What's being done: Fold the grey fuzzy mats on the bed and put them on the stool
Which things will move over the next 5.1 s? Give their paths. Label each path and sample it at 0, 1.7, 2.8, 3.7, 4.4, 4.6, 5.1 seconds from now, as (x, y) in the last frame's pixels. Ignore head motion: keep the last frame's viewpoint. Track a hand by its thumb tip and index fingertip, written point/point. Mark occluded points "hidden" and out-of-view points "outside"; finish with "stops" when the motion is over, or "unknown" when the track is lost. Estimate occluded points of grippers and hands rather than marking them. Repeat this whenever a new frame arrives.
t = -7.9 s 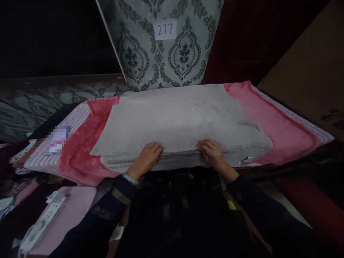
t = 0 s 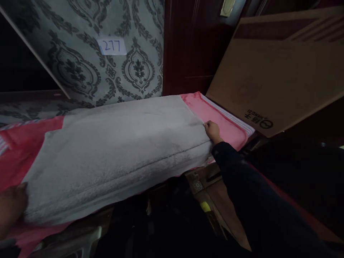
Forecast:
grey fuzzy mat: (132, 149) (132, 148) (142, 144) stops
right hand: (204, 124)/(204, 126) (191, 134)/(189, 131) (190, 137)/(187, 129) (190, 138)/(187, 131) (194, 135)/(192, 130) (194, 135)/(192, 130) (195, 137)/(193, 133)

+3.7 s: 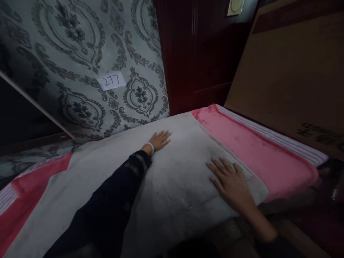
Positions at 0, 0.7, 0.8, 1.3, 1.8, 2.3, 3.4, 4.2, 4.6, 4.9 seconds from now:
left hand: (169, 140)/(171, 134) (160, 178)/(165, 163) (137, 191)/(143, 175) (39, 257)/(51, 231) (73, 254)/(79, 227) (82, 241)/(88, 217) (81, 180)/(78, 174) (81, 181)/(77, 174) (79, 180)/(75, 174) (78, 179)/(74, 173)
right hand: (210, 176)/(205, 163) (216, 171)/(211, 161) (216, 172)/(212, 161) (217, 176)/(214, 165) (217, 179)/(214, 165) (202, 168)/(200, 158) (143, 168)/(143, 157) (140, 158)/(139, 150) (169, 146)/(168, 138) (190, 137)/(192, 131)

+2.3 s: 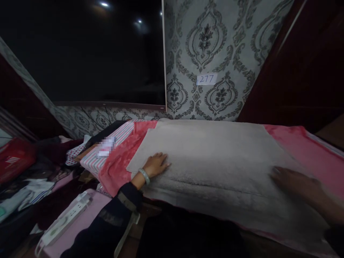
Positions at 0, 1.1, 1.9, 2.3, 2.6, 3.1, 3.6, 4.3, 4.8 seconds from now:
left hand: (170, 164)/(169, 156) (163, 135)/(158, 131) stops
right hand: (270, 171)/(266, 164) (208, 147)/(206, 140) (204, 139)/(202, 134) (233, 141)/(231, 135) (261, 142)/(262, 139) (286, 162)/(288, 156) (322, 183)/(318, 176) (330, 191)/(336, 188) unknown

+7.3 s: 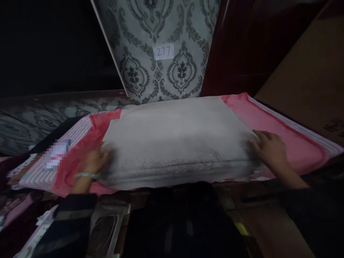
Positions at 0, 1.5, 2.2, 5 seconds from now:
left hand: (109, 149)/(104, 143) (140, 125)/(139, 120) (136, 124)/(134, 119) unknown
right hand: (248, 138)/(250, 131) (177, 126)/(175, 120) (209, 116)/(208, 112) (236, 145)/(238, 137)

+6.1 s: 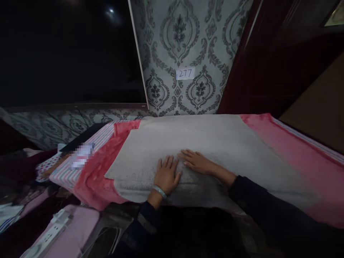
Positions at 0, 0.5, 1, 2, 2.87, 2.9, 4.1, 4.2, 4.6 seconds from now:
left hand: (180, 172)/(178, 161) (180, 178)/(182, 165) (173, 177)/(176, 169) (158, 175)/(162, 167) (151, 176)/(152, 167) (148, 176)/(150, 167) (149, 167)/(150, 160) (174, 172)/(176, 164) (206, 184)/(207, 170)
right hand: (184, 163)/(178, 155) (177, 139)/(175, 135) (170, 148)/(167, 143) (155, 150)/(151, 143) (147, 139)/(147, 134) (145, 141)/(144, 136) (190, 152)/(187, 146) (195, 154)/(191, 148) (188, 139)/(186, 134)

